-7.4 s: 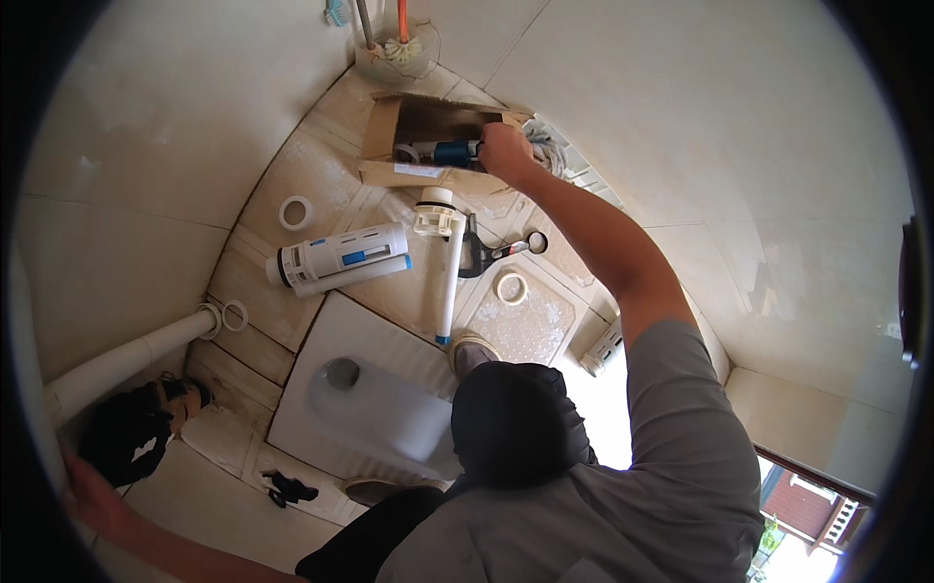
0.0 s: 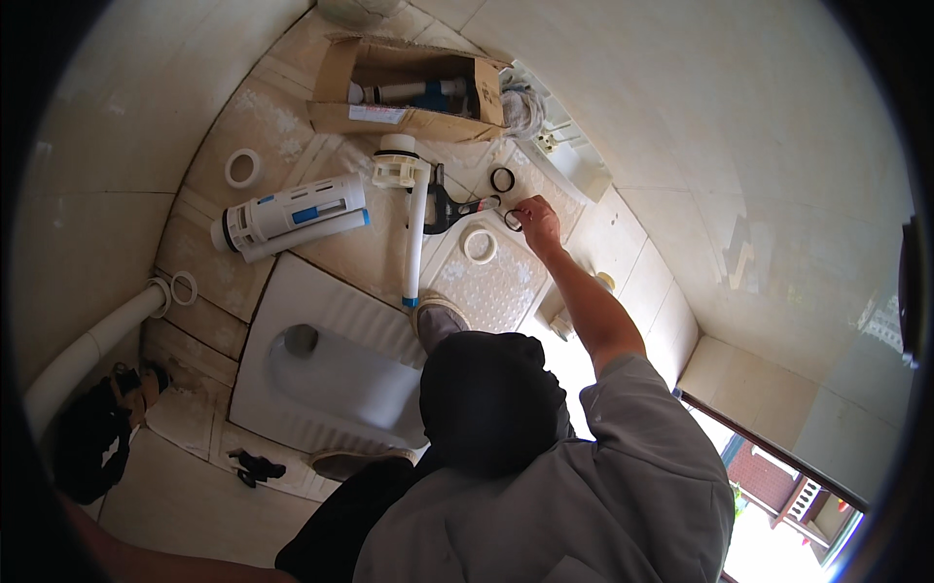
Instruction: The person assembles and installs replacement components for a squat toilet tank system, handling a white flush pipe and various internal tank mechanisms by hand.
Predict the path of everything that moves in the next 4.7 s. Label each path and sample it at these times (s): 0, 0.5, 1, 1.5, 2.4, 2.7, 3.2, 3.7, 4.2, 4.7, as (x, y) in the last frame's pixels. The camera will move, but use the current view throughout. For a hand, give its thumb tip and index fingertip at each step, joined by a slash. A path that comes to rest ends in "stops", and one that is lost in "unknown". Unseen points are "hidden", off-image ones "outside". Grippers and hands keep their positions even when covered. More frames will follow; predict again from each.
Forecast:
wide white plastic coupling nut: (242, 168) (242, 168) (242, 168) (242, 168) (257, 144) (198, 129) (129, 141) (130, 133) (139, 140) (459, 217)
right hand: (517, 211)/(520, 201) (514, 202)/(515, 202) (441, 205)/(442, 191) (270, 180)/(265, 160) (263, 168)/(257, 143) (203, 151)/(207, 117) (140, 126)/(130, 138) (141, 118)/(131, 130) (139, 129)/(145, 140) (484, 215)/(451, 210)

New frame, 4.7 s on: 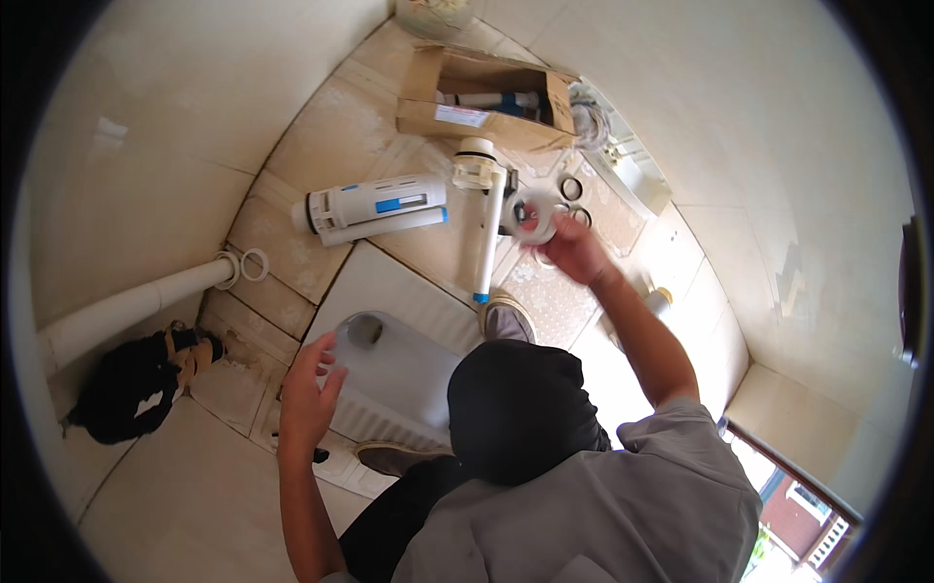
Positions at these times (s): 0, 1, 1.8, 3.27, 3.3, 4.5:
wide white plastic coupling nut: (531, 216) (419, 261) (417, 276) (438, 255) (436, 254) (447, 244)
thin white plastic washer ring: (254, 265) (254, 265) (254, 265) (258, 263) (260, 261) (389, 164)
left hand: (341, 374)/(328, 338) (432, 306)/(386, 245) (429, 307)/(393, 256) (266, 279)/(262, 270) (266, 276)/(262, 270) (320, 309)/(319, 300)
right hand: (555, 214)/(524, 210) (444, 248)/(407, 253) (440, 303)/(418, 244) (446, 276)/(442, 233) (446, 275)/(441, 233) (387, 192)/(388, 149)

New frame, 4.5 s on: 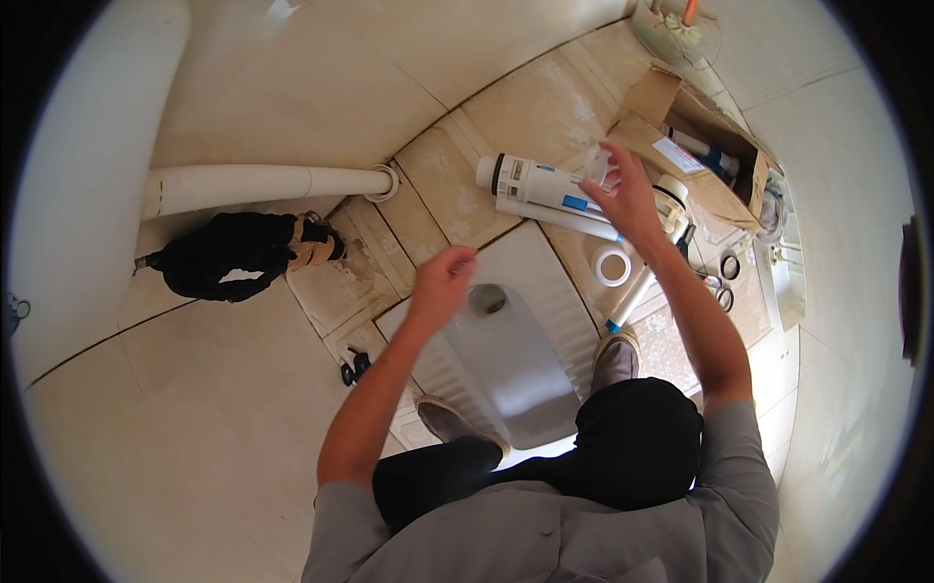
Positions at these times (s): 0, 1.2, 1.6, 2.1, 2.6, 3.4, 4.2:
thin white plastic washer ring: (598, 166) (572, 148) stops
white plastic pipe collar nut: (382, 182) (380, 185) (355, 179) (258, 182) (161, 187) (129, 209) (127, 232)
left hand: (470, 265)/(471, 256) (379, 192)/(375, 187) (352, 198)/(352, 195) (228, 233)/(244, 213) (93, 296)/(117, 241) (70, 299)/(103, 245) (70, 302)/(110, 247)
right hand: (585, 190)/(601, 150) (410, 199)/(418, 181) (357, 195)/(360, 178) (265, 188)/(285, 159) (149, 212)/(181, 182) (148, 242)/(143, 188) (137, 252)/(127, 192)

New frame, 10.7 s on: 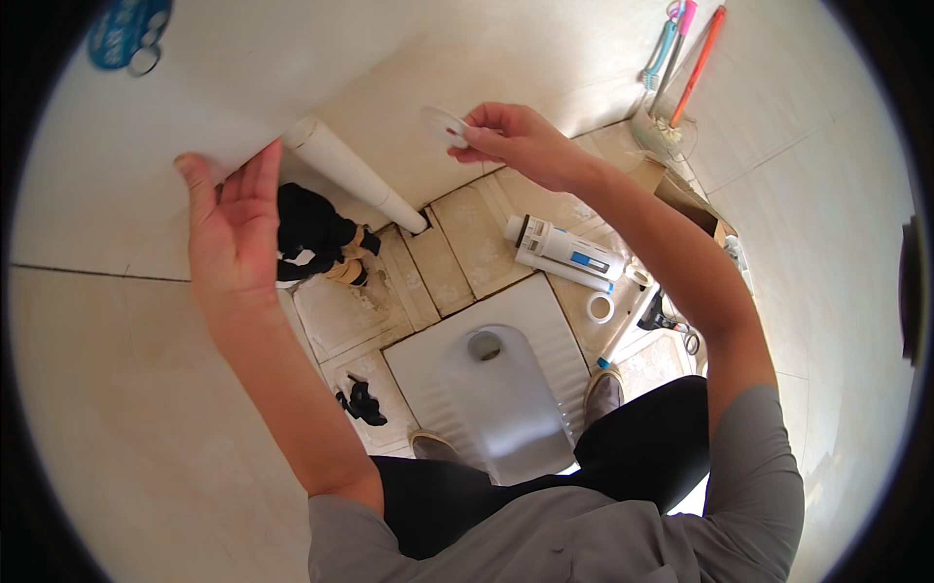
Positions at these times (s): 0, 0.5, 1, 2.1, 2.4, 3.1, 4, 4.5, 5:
wide white plastic coupling nut: (600, 308) (600, 308) (594, 309) (321, 110) (302, 110) (274, 120) (367, 189) (385, 205) (422, 229)
thin white plastic washer ring: (445, 128) (597, 216) (584, 227) stops
left hand: (178, 159)/(212, 133) (177, 152)/(205, 127) (193, 154)/(199, 128) (163, 155)/(195, 123) (164, 157)/(195, 129) (160, 150)/(207, 144) (159, 174)/(204, 132) (168, 175)/(201, 139) (184, 173)/(201, 138)
right hand: (467, 125)/(460, 134) (598, 223)/(606, 226) (595, 324)/(589, 306) (324, 147)/(335, 80) (288, 159)/(309, 82) (273, 161)/(295, 112) (359, 204)/(365, 163) (370, 241)/(371, 192) (479, 245)/(472, 222)

